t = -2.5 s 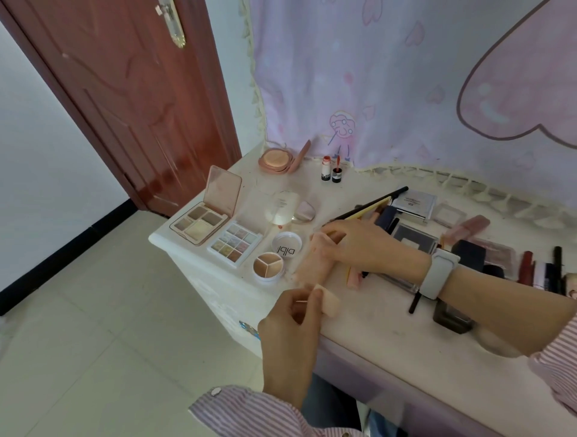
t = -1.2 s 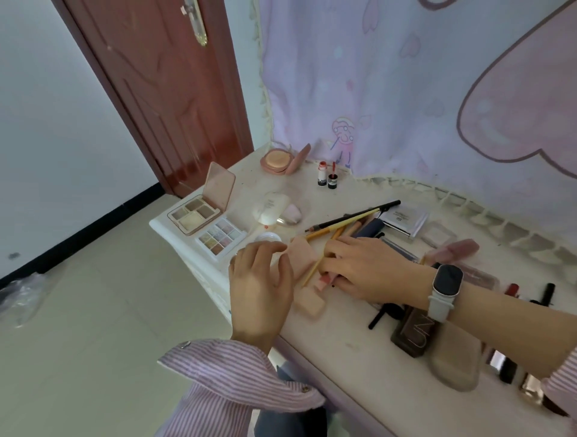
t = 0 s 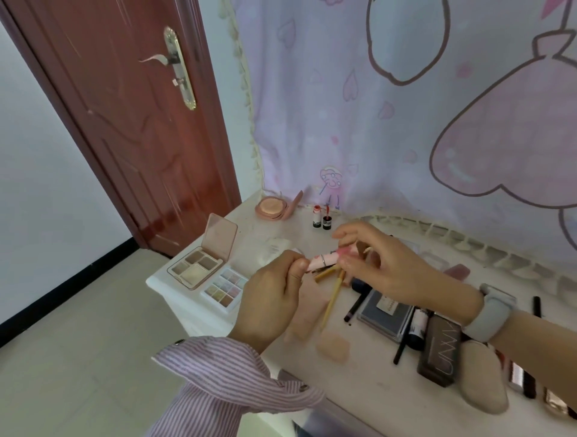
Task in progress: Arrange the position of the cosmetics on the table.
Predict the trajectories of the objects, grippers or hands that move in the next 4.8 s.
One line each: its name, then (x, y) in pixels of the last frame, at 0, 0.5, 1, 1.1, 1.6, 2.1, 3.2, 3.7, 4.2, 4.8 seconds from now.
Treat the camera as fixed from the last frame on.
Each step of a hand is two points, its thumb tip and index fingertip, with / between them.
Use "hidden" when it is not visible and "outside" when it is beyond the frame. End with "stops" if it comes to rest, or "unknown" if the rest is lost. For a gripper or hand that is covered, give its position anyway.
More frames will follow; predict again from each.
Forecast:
pink and silver lipstick: (337, 257) (326, 254) (338, 260) (340, 262) (332, 267) (342, 259) (347, 217) (324, 220) stops
pink lipstick cap: (314, 264) (308, 259) (320, 266) (324, 268) (320, 273) hidden (318, 217) (314, 220) (311, 224) (311, 224)
left hand: (307, 258)/(309, 267) (301, 252)/(303, 258) (312, 255)/(314, 272) (331, 267)/(325, 266) (332, 270)/(331, 263) (297, 276)/(302, 259) (314, 220)/(318, 220) (312, 217)/(314, 219) (311, 212)/(304, 195) (318, 265)/(311, 238)
right hand: (335, 250)/(328, 244) (324, 245)/(315, 243) (337, 247)/(337, 243) (329, 254)/(339, 252) (332, 252)/(339, 257) (360, 242)/(346, 244) (341, 224)/(344, 223) (323, 225)/(325, 224) (334, 232)/(327, 231) (332, 250)/(320, 247)

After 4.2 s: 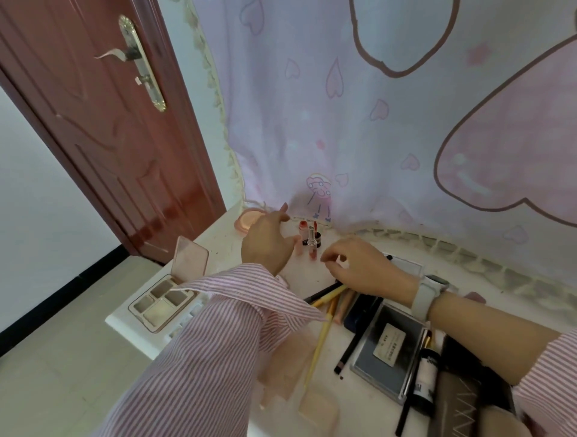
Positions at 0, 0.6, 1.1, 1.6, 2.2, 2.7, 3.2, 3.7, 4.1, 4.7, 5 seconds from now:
black makeup pencil: (332, 288) (331, 285) (326, 314) (316, 284) (282, 262) (281, 267) stops
clear pencil cap: hidden (294, 301) hidden hidden (222, 324) (256, 304) (304, 280) (294, 287) stops
yellow makeup brush with tan bristles: (330, 296) (330, 296) (330, 296) (330, 296) (330, 296) (330, 296) (330, 296) (315, 304) (314, 288) (340, 259) (312, 265)
left hand: (295, 233)/(287, 212) (299, 313)/(291, 277) (294, 341)/(293, 338) (279, 327)/(262, 277) (232, 311)/(230, 312) (241, 309)/(233, 297) (273, 326)/(273, 302) (286, 348)/(289, 329) (295, 354)/(297, 337) (297, 344)/(298, 336) (299, 343)/(298, 336)
right hand: (323, 257)/(315, 254) (316, 290)/(304, 282) (325, 320)/(313, 314) (355, 290)/(328, 279) (300, 264)/(299, 263) (263, 304)/(254, 299) (302, 277)/(312, 277) (303, 311)/(298, 302) (324, 293)/(320, 291) (358, 259)/(361, 254) (323, 264)/(326, 268)

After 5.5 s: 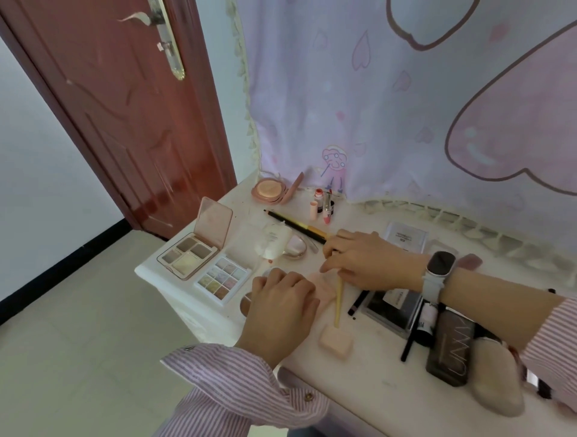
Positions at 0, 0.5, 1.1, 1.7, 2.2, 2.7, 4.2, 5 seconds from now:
yellow makeup brush with dark bristles: (339, 290) (349, 246) (328, 225) (316, 223) stops
peach lip gloss tube: (359, 265) (359, 265) (359, 265) (359, 265) (364, 244) (369, 223) (353, 228) (371, 236)
mauve lip gloss applicator cap: hidden hidden hidden hidden hidden (343, 252) (308, 232) (342, 252)
left hand: (319, 290)/(316, 284) (318, 289)/(315, 283) (324, 299)/(323, 294) (327, 295)/(327, 283) (328, 288)/(327, 287) (331, 263)/(317, 230) (287, 216)/(284, 226) (347, 259)/(345, 255)
right hand: (338, 263)/(317, 265) (368, 242)/(352, 240) (347, 230)/(342, 225) (348, 227)/(338, 227) (356, 267)/(351, 263) (381, 199)/(376, 201) (365, 229)/(369, 224) (361, 226)/(366, 226)

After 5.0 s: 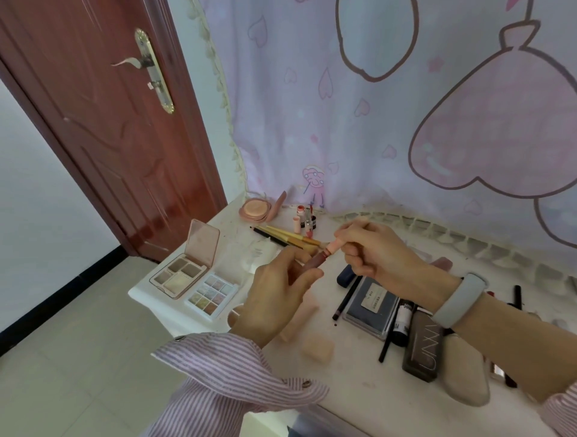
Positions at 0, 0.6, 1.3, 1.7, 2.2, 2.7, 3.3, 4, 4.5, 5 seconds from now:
peach lip gloss tube: (336, 244) (350, 240) (357, 214) (328, 214) stops
mauve lip gloss applicator cap: (315, 261) (289, 258) (316, 218) (306, 220) (306, 223) (324, 221) (328, 227) (325, 231) stops
silver powder compact: (382, 244) (382, 244) (382, 244) (382, 244) (382, 244) (382, 244) (382, 244) (382, 244) (376, 243) (385, 229)
left hand: (320, 267)/(317, 263) (285, 254)/(288, 257) (323, 221)/(317, 217) (312, 221)/(306, 216) (314, 225)/(308, 220) (327, 226)/(321, 212) (330, 272)/(317, 256) (329, 282)/(322, 268) (328, 281)/(324, 264) (323, 263)/(320, 250)
right hand: (330, 236)/(334, 236) (359, 235)/(347, 238) (353, 214)/(351, 219) (328, 216)/(329, 224) (326, 220)/(325, 220) (324, 221)/(321, 219) (328, 225)/(326, 228) (333, 225)/(331, 221) (370, 257)/(366, 226) (372, 221)/(374, 217)

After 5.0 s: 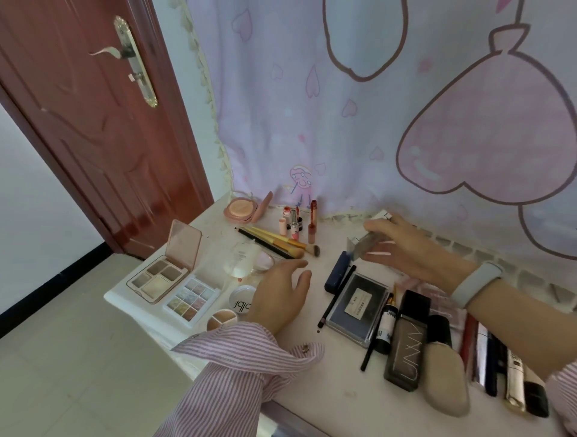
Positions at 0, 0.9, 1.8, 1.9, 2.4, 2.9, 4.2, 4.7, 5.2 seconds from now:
silver powder compact: (370, 236) (292, 284) (272, 319) (272, 325) (251, 370) (276, 367) (344, 338) (338, 360) (311, 349)
left hand: (307, 268)/(305, 254) (281, 253)/(301, 254) (258, 277)/(277, 279) (256, 281)/(275, 279) (258, 311)/(280, 307) (263, 323)/(308, 324) (323, 395)/(296, 338) (288, 365)/(281, 336) (296, 370)/(287, 343)
right hand: (357, 225)/(361, 220) (307, 282)/(305, 269) (305, 295)/(284, 278) (305, 299)/(284, 286) (292, 328)/(277, 307) (302, 296)/(315, 315) (361, 273)/(377, 305) (349, 299)/(369, 321) (326, 302)/(350, 326)

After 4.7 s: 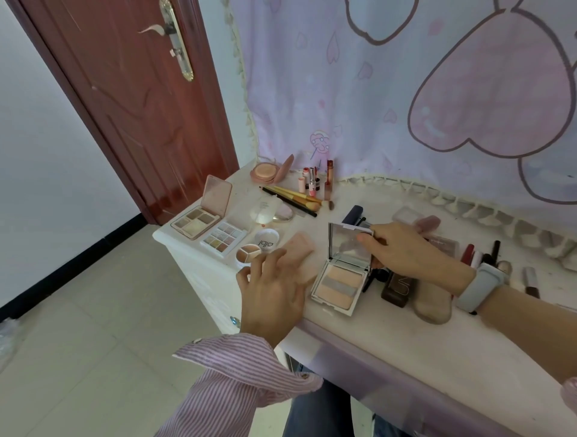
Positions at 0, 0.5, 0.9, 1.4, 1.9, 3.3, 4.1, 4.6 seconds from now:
silver powder compact: (342, 273) (321, 268) stops
navy lipstick with white tip: (350, 221) (350, 221) (350, 221) (341, 226) (343, 193) (314, 188) (343, 175) (347, 182)
navy lipstick cap: (356, 212) (356, 212) (356, 212) (356, 191) (356, 168) (383, 188) (362, 182) (356, 183)
left hand: (302, 283)/(296, 261) (307, 281)/(301, 266) (318, 293)/(310, 275) (304, 229)/(304, 214) (309, 208)/(294, 181) (320, 197)/(323, 190) (339, 183)/(341, 174) (312, 220)/(323, 207)
right hand: (354, 231)/(371, 251) (335, 236)/(354, 253) (330, 233)/(335, 243) (338, 230)/(327, 220) (351, 172)/(349, 163) (377, 192)/(371, 185) (339, 190)/(345, 184) (343, 188)/(347, 193)

